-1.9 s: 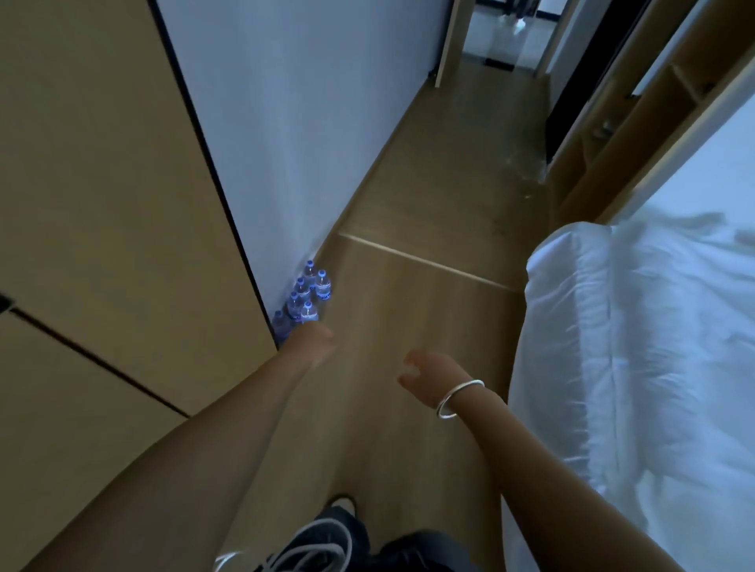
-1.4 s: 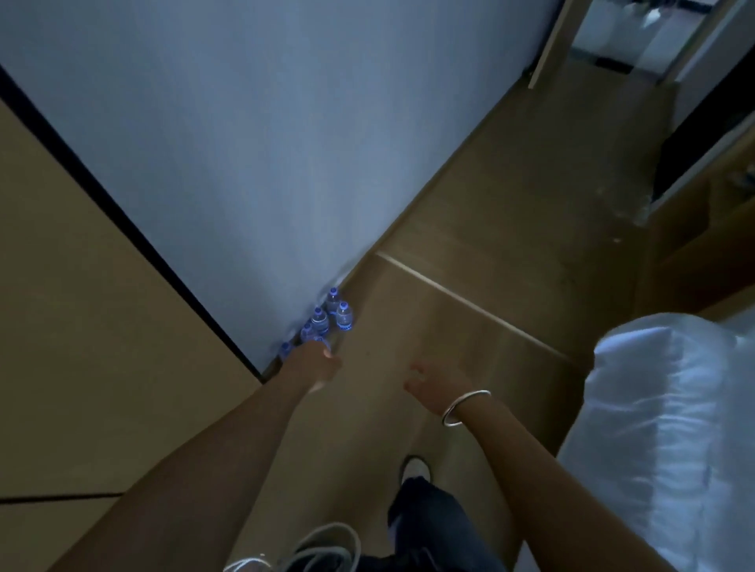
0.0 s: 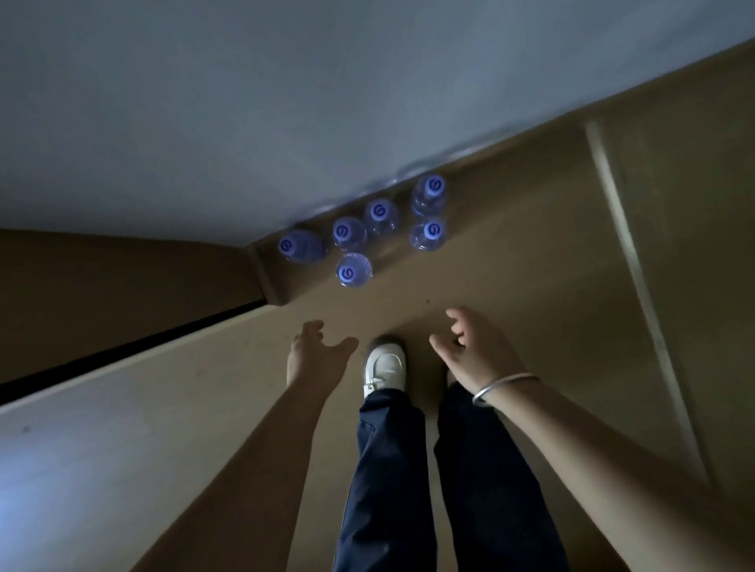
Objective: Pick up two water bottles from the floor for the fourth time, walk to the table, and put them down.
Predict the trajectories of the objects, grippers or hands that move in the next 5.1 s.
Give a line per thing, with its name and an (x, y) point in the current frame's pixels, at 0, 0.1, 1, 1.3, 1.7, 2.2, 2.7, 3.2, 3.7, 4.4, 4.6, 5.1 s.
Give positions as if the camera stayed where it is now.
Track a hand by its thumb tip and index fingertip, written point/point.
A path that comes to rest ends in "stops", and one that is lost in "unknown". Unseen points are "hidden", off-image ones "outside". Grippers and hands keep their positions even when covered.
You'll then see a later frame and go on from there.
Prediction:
clear water bottle with blue cap: (353, 270) (353, 270) (366, 283) (360, 325) outside hidden hidden hidden hidden hidden hidden hidden
clear water bottle with blue cap: (428, 235) (428, 235) (423, 245) (414, 314) outside hidden hidden hidden hidden hidden hidden hidden
left hand: (353, 337)/(321, 323) (369, 321)/(336, 303) (379, 285)/(355, 262) (381, 326)/(343, 295) outside unknown
right hand: (431, 335)/(444, 309) (433, 315)/(447, 298) (413, 255)/(422, 224) (400, 335)/(402, 287) outside unknown

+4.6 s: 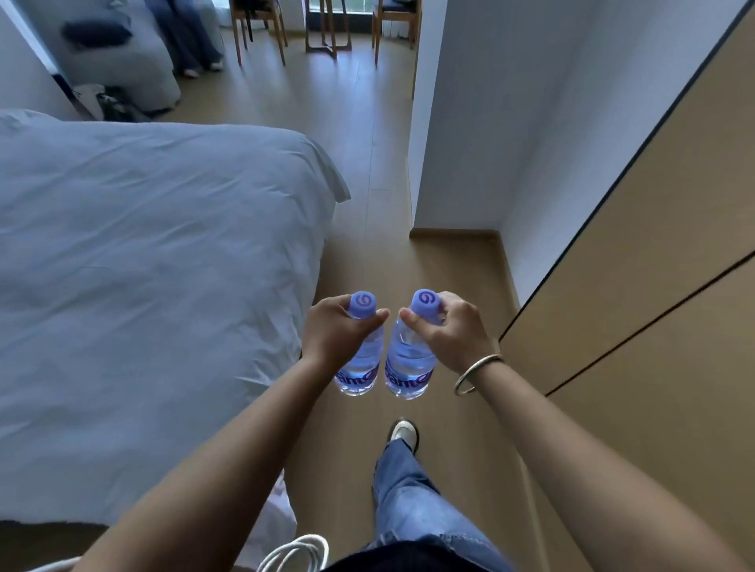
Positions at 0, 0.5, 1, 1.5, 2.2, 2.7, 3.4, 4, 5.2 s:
clear water bottle with blue cap: (360, 344) (381, 194) (363, 113) (362, 73) (368, 39) (359, 10) outside outside outside
clear water bottle with blue cap: (413, 344) (416, 220) (393, 153) (389, 110) (387, 68) (377, 40) (401, 11) outside outside
left hand: (386, 308)/(369, 325) (396, 170)/(386, 180) (377, 95)/(371, 100) (375, 58)/(368, 62) (377, 24)/(371, 33) outside/(363, 5) outside outside outside
right hand: (401, 310)/(418, 317) (406, 174)/(416, 178) (380, 104)/(390, 110) (380, 61)/(387, 68) (380, 24)/(386, 32) outside/(376, 7) outside outside outside

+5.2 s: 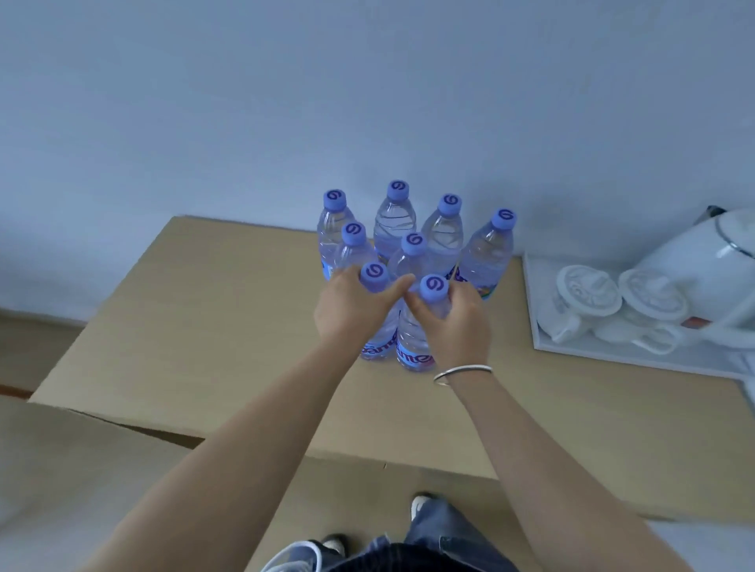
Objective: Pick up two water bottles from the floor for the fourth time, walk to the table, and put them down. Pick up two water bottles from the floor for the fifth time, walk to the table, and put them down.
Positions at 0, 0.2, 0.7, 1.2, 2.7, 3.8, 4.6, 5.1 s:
left hand: (412, 273)/(375, 293) (413, 301)/(367, 269) (477, 429)/(451, 377) outside outside outside unknown
right hand: (405, 290)/(430, 298) (409, 290)/(437, 290) (519, 443)/(541, 423) outside outside unknown

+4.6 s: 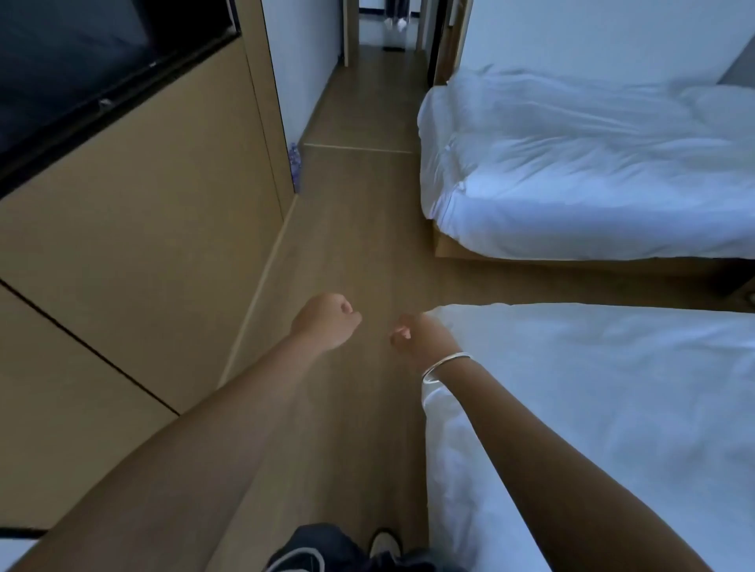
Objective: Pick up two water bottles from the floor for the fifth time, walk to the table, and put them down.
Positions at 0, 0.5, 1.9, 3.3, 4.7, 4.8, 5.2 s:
left hand: (355, 312)/(351, 316) (353, 219)/(350, 223) (326, 105)/(325, 110) (325, 82)/(326, 86) (291, 175)/(286, 180) (291, 176)/(285, 181) (293, 172)/(283, 174)
right hand: (397, 333)/(396, 335) (377, 227)/(376, 233) (346, 104)/(347, 109) (342, 67)/(344, 72) (296, 161)/(292, 162) stops

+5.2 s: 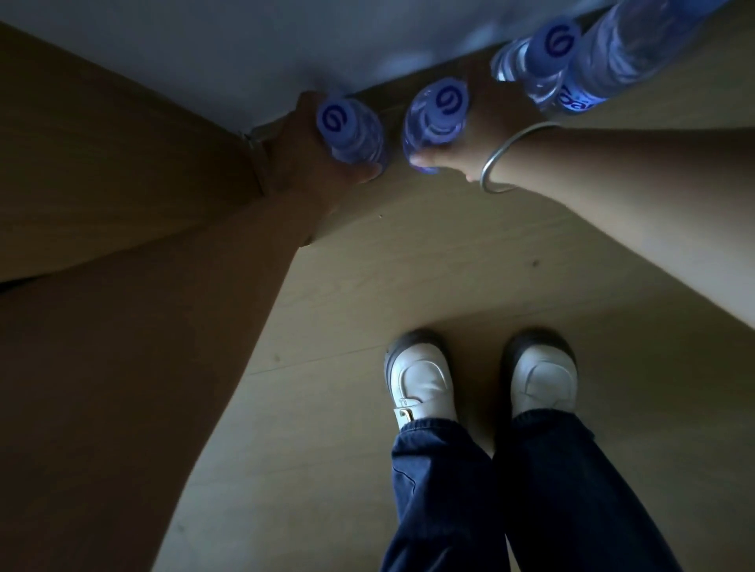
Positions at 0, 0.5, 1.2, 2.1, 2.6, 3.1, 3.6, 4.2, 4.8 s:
clear water bottle with blue cap: (350, 133) (368, 160) hidden hidden hidden hidden hidden hidden hidden
clear water bottle with blue cap: (435, 121) (429, 144) hidden hidden hidden hidden hidden hidden hidden
left hand: (378, 165)/(337, 114) (387, 185)/(357, 147) unknown
right hand: (409, 155)/(439, 116) (402, 166)/(431, 131) unknown

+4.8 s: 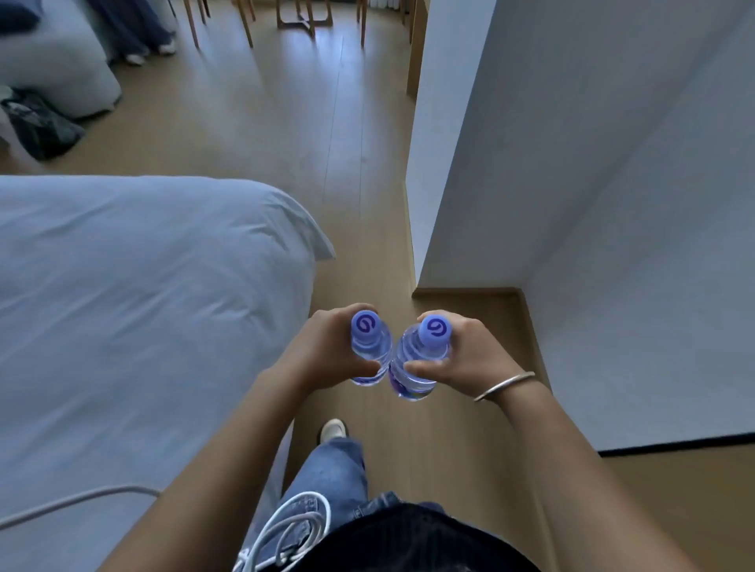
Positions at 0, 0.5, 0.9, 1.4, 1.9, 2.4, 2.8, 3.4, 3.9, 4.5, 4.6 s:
clear water bottle with blue cap: (369, 347) (345, 163) (370, 78) (364, 35) outside outside outside outside outside stops
clear water bottle with blue cap: (421, 356) (400, 213) (403, 130) (392, 94) (376, 43) (383, 12) outside outside outside stops
left hand: (379, 367)/(378, 327) (354, 199)/(360, 172) (373, 114)/(374, 95) (368, 69)/(372, 56) (345, 14)/(348, 9) outside outside outside outside outside outside
right hand: (402, 362)/(412, 335) (382, 188)/(392, 171) (389, 98)/(398, 91) (378, 59)/(386, 56) (362, 10)/(370, 1) outside outside outside outside stops

